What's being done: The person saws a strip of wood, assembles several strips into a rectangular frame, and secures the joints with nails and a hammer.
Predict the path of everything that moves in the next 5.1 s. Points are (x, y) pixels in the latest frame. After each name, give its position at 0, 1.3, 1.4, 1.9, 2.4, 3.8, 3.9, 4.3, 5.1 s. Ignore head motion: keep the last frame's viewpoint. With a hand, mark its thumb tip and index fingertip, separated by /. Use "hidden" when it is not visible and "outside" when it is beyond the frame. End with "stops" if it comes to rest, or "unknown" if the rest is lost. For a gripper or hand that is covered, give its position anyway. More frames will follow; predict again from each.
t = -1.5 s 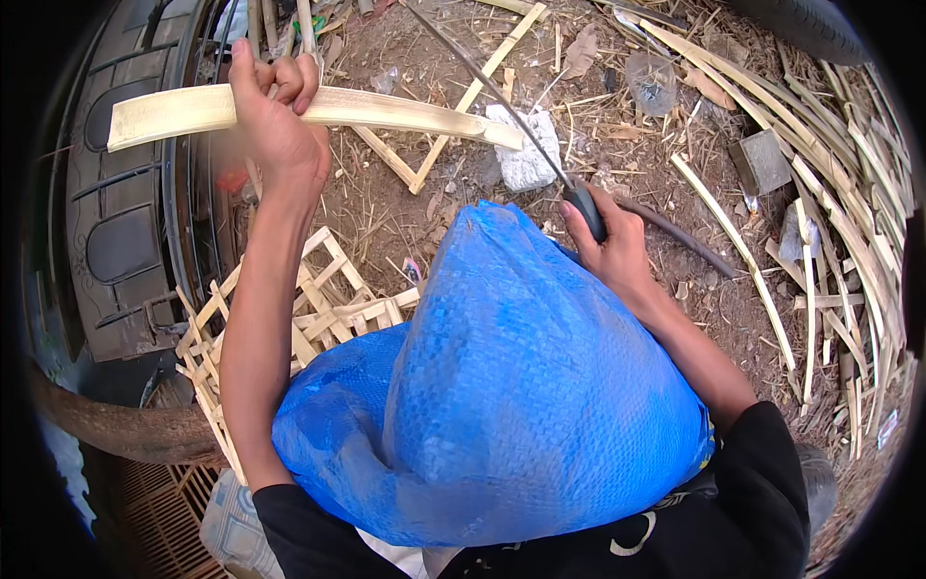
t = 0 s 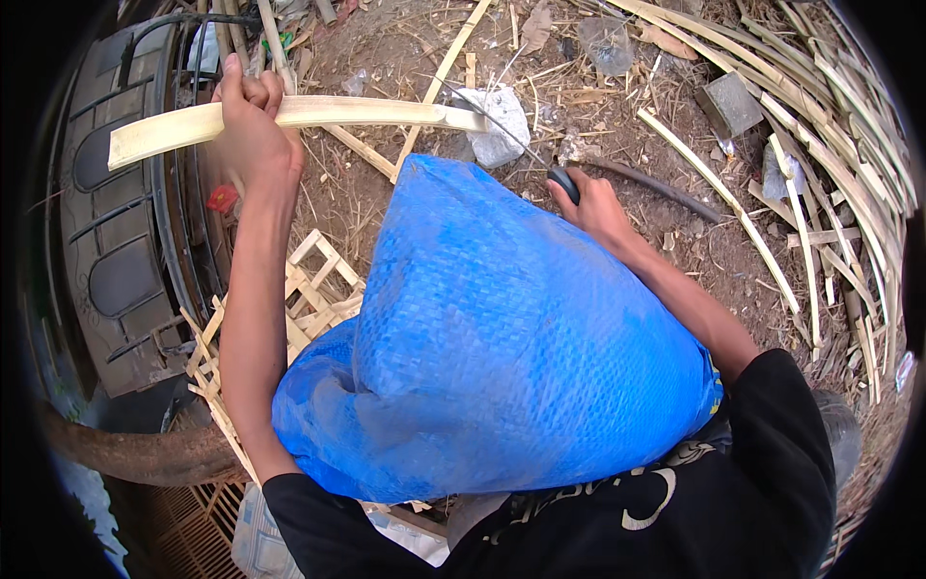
pale flat bamboo strip: (311, 110) (296, 100) (301, 96) (306, 96) (278, 108) (271, 102) (277, 100) (271, 108) (287, 99)
machete with dark handle: (506, 132) (517, 99) (520, 88) (460, 60) (463, 112) (481, 83) (468, 58) (499, 93) (448, 101)
left hand: (237, 60)/(239, 104) (215, 66)/(231, 104) (197, 72)/(224, 102) (223, 66)/(261, 89) (155, 106)/(207, 85) (137, 104)/(173, 113) (139, 97)/(176, 106) (142, 102)/(164, 117) (150, 92)/(164, 112)
right hand: (551, 186)/(564, 189) (560, 158)/(570, 158) (563, 155)/(572, 148) (503, 129)/(515, 114) (489, 159)/(521, 184) (521, 110)/(544, 153) (526, 101)/(542, 149) (531, 137)/(553, 174) (494, 130)/(509, 172)

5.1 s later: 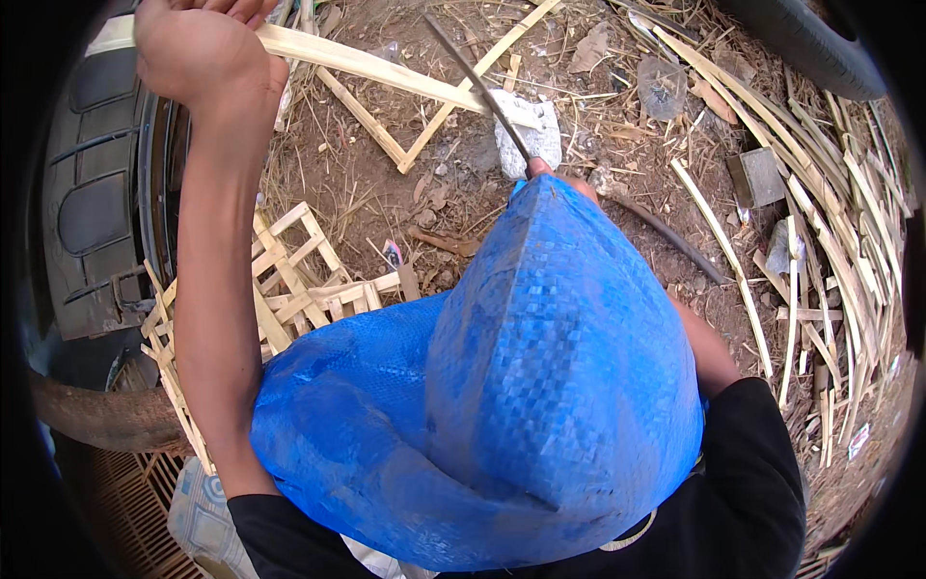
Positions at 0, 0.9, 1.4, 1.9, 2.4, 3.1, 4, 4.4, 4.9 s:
pale flat bamboo strip: (333, 55) (322, 46) (329, 60) (326, 54) (303, 59) (323, 60) (374, 56) (373, 56) (350, 58)
machete with dark handle: (495, 107) (496, 99) (481, 111) (492, 107) (504, 107) (480, 95) (499, 89) (500, 88) (533, 115)
left hand: (174, 2)/(183, 30) outside/(181, 18) (174, 5)/(175, 32) outside/(191, 15) (144, 1)/(166, 30) (192, 10)/(186, 44) outside outside outside
right hand: (539, 151)/(538, 196) (549, 155)/(552, 198) (529, 153)/(539, 199) (531, 157)/(548, 207) (555, 172)/(567, 216) (529, 155)/(537, 198) (546, 135)/(554, 191) (562, 139)/(572, 195) (578, 128)/(587, 183)

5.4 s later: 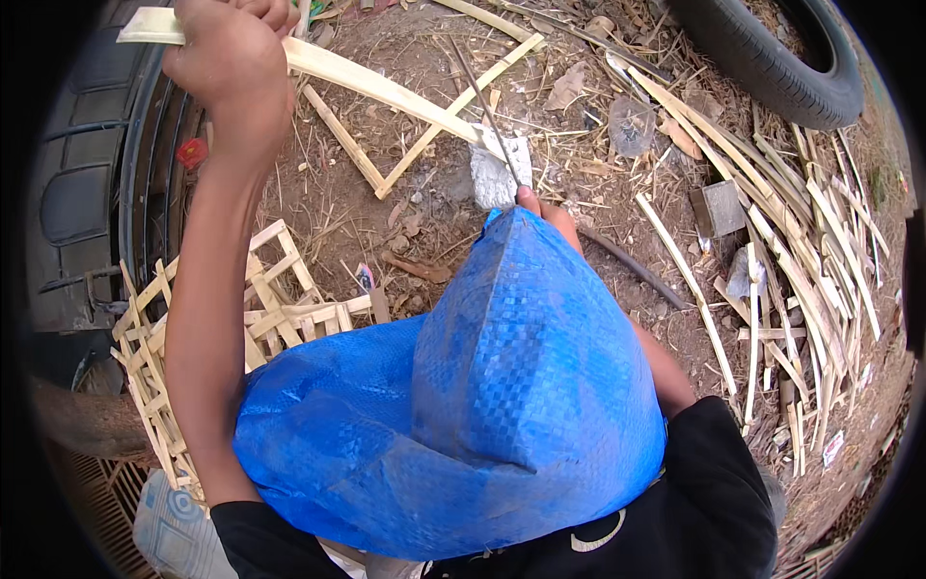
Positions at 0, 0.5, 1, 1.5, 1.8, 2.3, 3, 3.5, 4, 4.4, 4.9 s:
pale flat bamboo strip: (336, 68) (347, 64) (345, 67) (332, 70) (328, 74) (339, 73) (354, 82) (347, 83) (323, 96) (327, 77) (332, 95)
machete with dark handle: (493, 127) (501, 145) (477, 137) (449, 124) (444, 130) (487, 147) (474, 151) (496, 167) (480, 176) (510, 163) (512, 184)
left hand: outside/(212, 29) outside/(214, 8) outside/(205, 15) outside/(196, 25) outside/(195, 27) outside/(192, 18) (214, 5)/(191, 32) (204, 9)/(189, 29) (160, 43)/(149, 65) (172, 33)/(164, 42) (166, 48)/(161, 62)
right hand: (524, 189)/(531, 233) (521, 189)/(532, 234) (505, 185)/(504, 232) (483, 180)/(487, 232) (483, 184)/(491, 230) (507, 185)/(517, 230) (502, 197)/(511, 239) (514, 206)/(518, 249) (505, 224)/(514, 264) (532, 215)/(532, 257) (536, 231)/(544, 273)

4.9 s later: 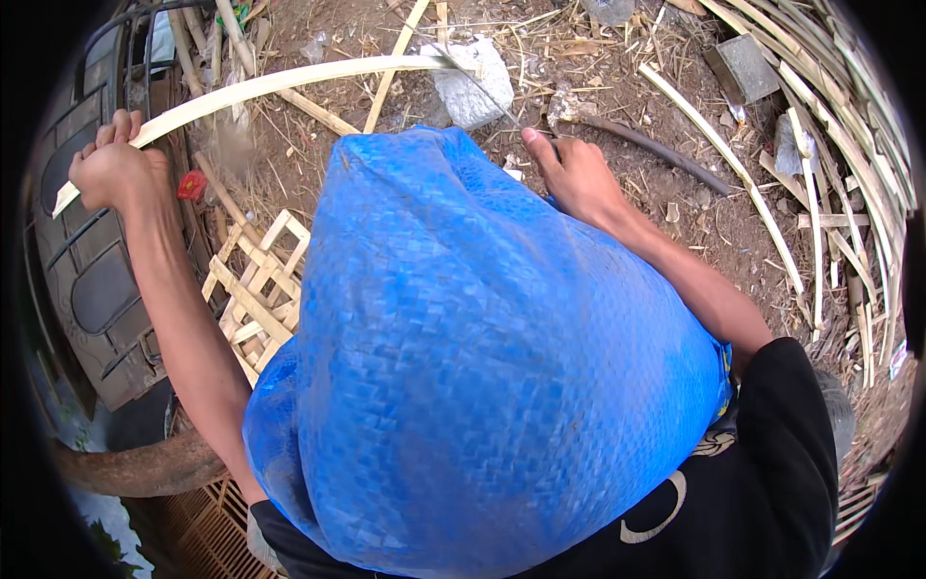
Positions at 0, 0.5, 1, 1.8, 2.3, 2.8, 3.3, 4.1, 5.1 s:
pale flat bamboo strip: (260, 84) (260, 84) (248, 96) (183, 108) (189, 104) (191, 96) (195, 77) (204, 76) (217, 81)
machete with dark handle: (485, 91) (488, 84) (512, 92) outside outside outside (392, 26) (397, 29) (429, 42)
right hand: (526, 135)/(556, 179) (547, 136)/(577, 172) (578, 160)/(603, 201) (414, 27)/(453, 104) (466, 17)/(481, 99) (468, 17)/(481, 95) (445, 63)/(479, 116) (443, 51)/(485, 106) (466, 78)/(508, 119)

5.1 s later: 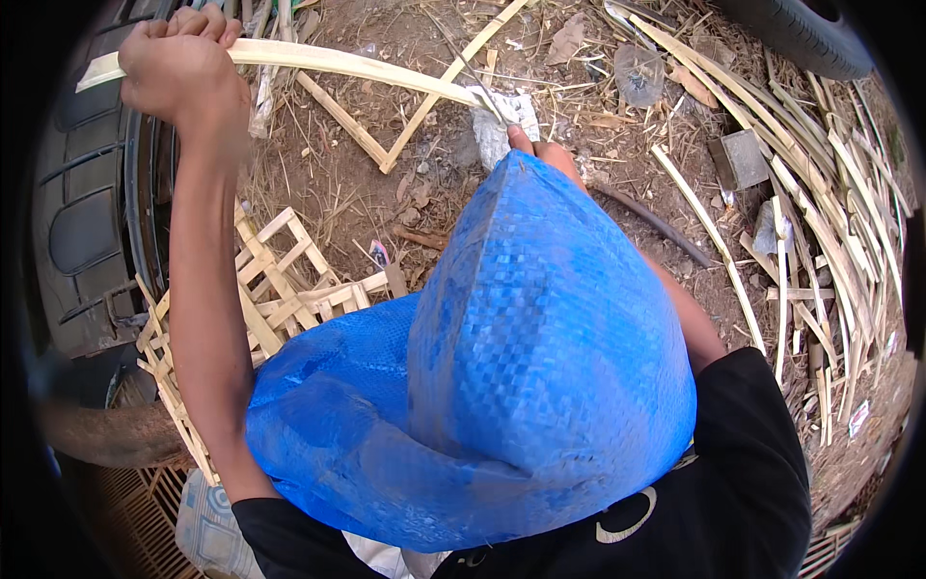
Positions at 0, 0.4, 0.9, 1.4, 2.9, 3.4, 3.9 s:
pale flat bamboo strip: (304, 55) (311, 63) (314, 62) (317, 83) (321, 100) stops
machete with dark handle: (482, 87) (472, 107) (477, 105) (487, 111) (503, 108) (502, 115) (502, 116)
left hand: (151, 28)/(158, 50) (153, 31)/(156, 53) (152, 33)/(150, 55) (150, 77)/(158, 80) (160, 118)/(181, 109) (151, 89)/(165, 103) (145, 92)/(164, 106)
right hand: (509, 129)/(531, 173) (514, 135)/(524, 181) (517, 148)/(528, 189) (515, 165)/(521, 198) (521, 170)/(535, 196) (523, 167)/(533, 203) (524, 170)/(534, 209)

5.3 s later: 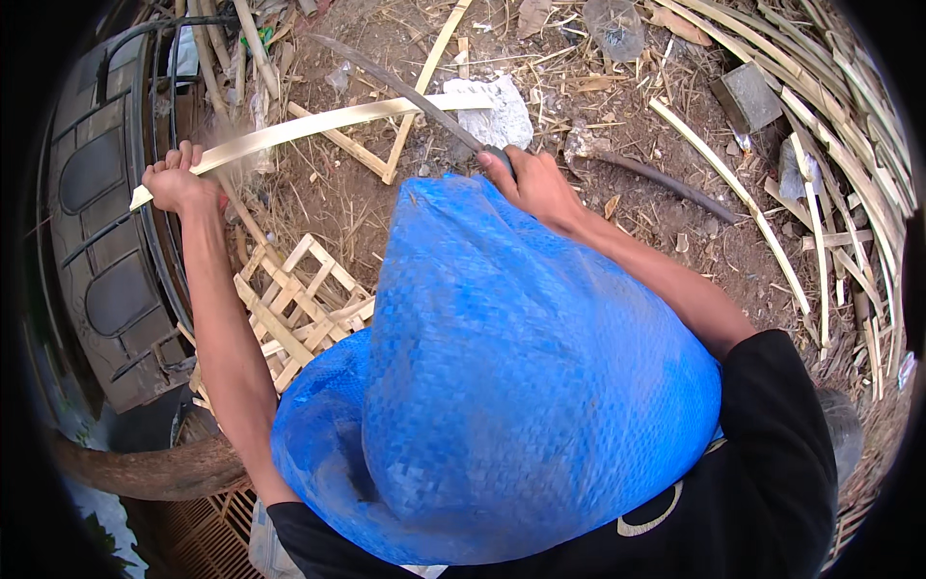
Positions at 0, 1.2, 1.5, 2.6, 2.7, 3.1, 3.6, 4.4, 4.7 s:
pale flat bamboo strip: (308, 124) (306, 114) (306, 119) (297, 115) (299, 108) (295, 113) (292, 116) (191, 157) hidden
machete with dark handle: (431, 110) (461, 93) (441, 97) (444, 107) (484, 98) (488, 97) (443, 116) (512, 92) hidden
left hand: (158, 160)/(162, 174) (150, 159)/(160, 168) (150, 163)/(160, 173) (143, 154)/(147, 170) (142, 148)/(147, 163) (140, 140)/(143, 154) (130, 151)/(134, 166) (73, 181)/(86, 194) (134, 52)/(152, 76)
right hand: (491, 153)/(518, 175) (493, 135)/(520, 170) (491, 142)/(521, 175) (499, 146)/(528, 177) (511, 142)/(537, 173) (522, 138)/(549, 175) (508, 153)/(535, 188) (607, 166)/(624, 184) (777, 247)/(779, 258)

